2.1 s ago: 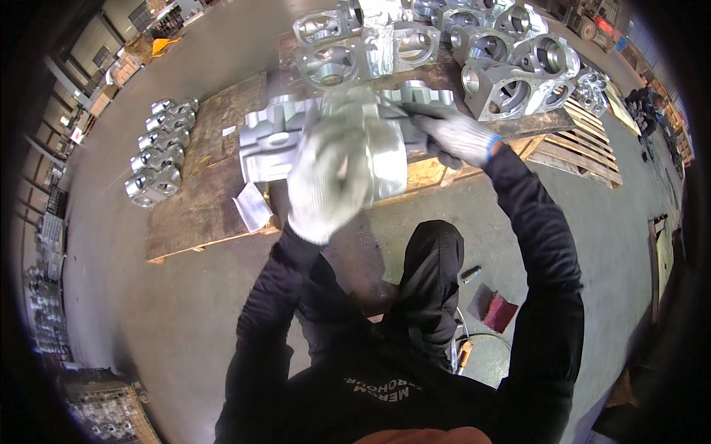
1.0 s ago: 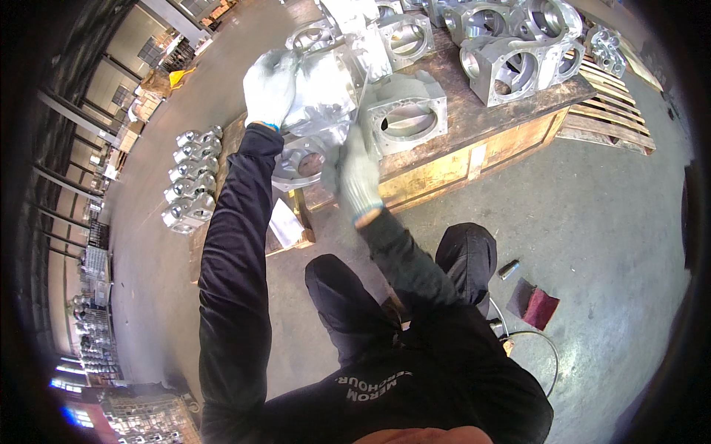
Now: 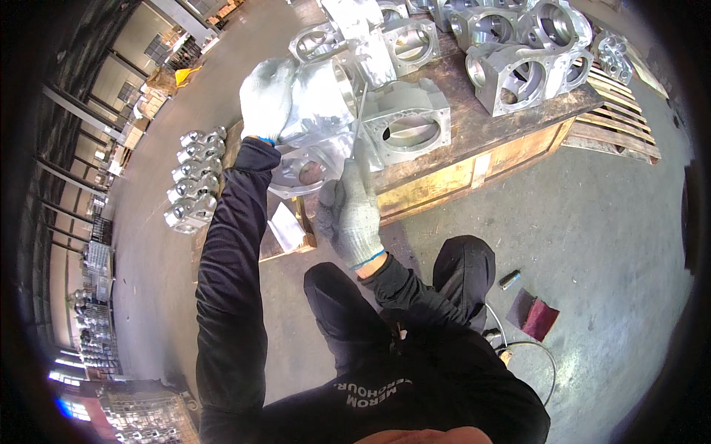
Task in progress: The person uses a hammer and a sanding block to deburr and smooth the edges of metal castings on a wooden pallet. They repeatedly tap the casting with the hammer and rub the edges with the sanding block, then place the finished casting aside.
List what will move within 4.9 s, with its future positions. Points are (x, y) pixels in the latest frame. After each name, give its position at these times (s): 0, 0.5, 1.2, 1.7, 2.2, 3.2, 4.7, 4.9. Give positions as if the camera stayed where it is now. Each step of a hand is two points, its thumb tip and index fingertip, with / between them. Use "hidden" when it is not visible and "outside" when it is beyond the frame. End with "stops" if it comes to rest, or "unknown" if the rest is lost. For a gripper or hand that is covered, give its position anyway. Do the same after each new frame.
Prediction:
metal hand file with green handle: (358, 135) (357, 115) (365, 132) (357, 122) (363, 151) (359, 127) (366, 140) (362, 128)
right hand: (353, 152)/(349, 143) (368, 138)/(351, 153) (373, 139)/(360, 153) (361, 153)/(360, 139) (369, 161)/(365, 143) (373, 137)/(349, 155) (379, 143)/(364, 153) (377, 139)/(351, 140)

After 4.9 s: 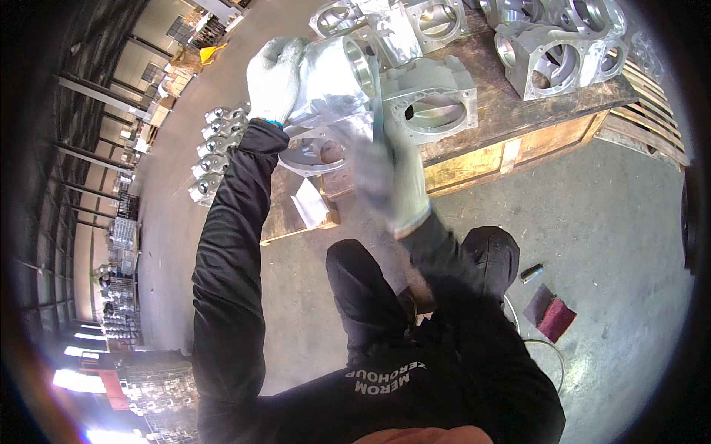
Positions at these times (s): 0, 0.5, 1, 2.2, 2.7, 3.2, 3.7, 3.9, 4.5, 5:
metal hand file with green handle: (378, 109) (376, 99) (383, 110) (361, 58) (375, 61) (335, 25) (376, 61) (344, 33) (371, 71) (376, 104)
left hand: (298, 43)/(301, 41) (301, 45)/(301, 42) (296, 48)/(304, 44) (308, 45)/(308, 42) (308, 44)/(307, 41) (311, 43)/(307, 38) stops
right hand: (394, 121)/(365, 121) (393, 108)/(377, 119) (389, 116)/(378, 121) (391, 85)/(375, 86) (394, 84)/(365, 72) (392, 69)/(376, 54) (390, 90)/(383, 61) (388, 94)/(378, 68) (387, 124)/(387, 87) (375, 141)/(387, 110)

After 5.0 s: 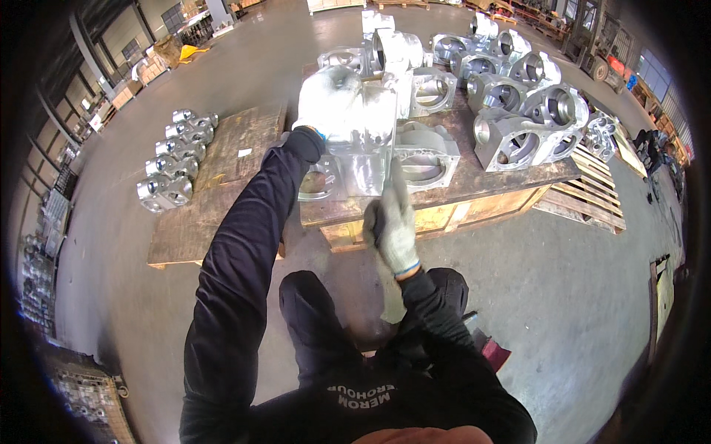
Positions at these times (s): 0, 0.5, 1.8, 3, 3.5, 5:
large three-bore aluminum casting: (367, 142) (366, 142) (363, 138) (364, 139) (357, 156) (354, 217)
metal hand file with green handle: (391, 150) (394, 107) (391, 138) (393, 148) (395, 111) (342, 253)
left hand: (356, 79)/(351, 73) (356, 80)/(351, 74) (356, 77)/(348, 72) (341, 69)/(320, 64) (334, 131)/(342, 136) (371, 285)/(369, 277)
right hand: (387, 179)/(394, 158) (389, 164)/(400, 131) (378, 175)/(395, 148) (387, 180)/(391, 163) (424, 152)/(426, 127) (367, 242)/(352, 238)

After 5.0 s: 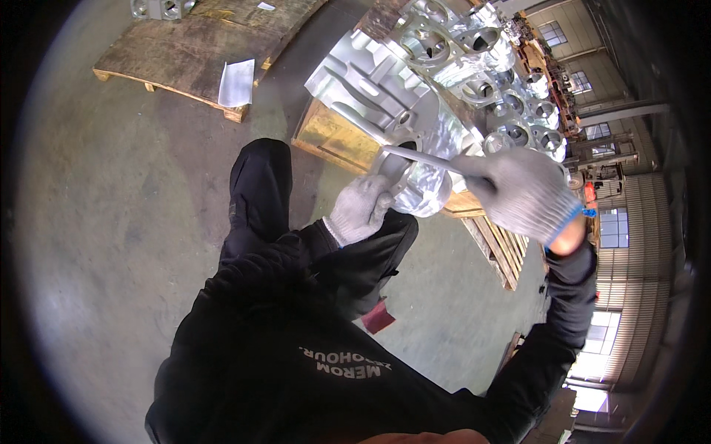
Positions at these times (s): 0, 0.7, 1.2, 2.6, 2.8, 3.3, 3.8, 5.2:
large three-bore aluminum casting: (413, 135) (413, 132) (415, 128) (427, 114) (421, 113) (427, 94) (417, 97) (434, 110)
metal hand file with green handle: (433, 162) (419, 162) (418, 161) (474, 112) (459, 94) (501, 75) (465, 66) (469, 124)
left hand: (391, 198)/(385, 190) (404, 184)/(395, 177) (410, 177)/(403, 165) (449, 121)/(440, 113) (450, 109)/(438, 105) (463, 67)/(456, 59) (359, 47)/(336, 18) (337, 105)/(327, 79)
right hand: (471, 171)/(450, 157) (466, 182)/(447, 162) (466, 181)/(449, 161) (497, 130)/(484, 118) (498, 119)/(489, 106) (518, 95)/(510, 83) (492, 80)/(481, 70) (485, 180)/(484, 162)

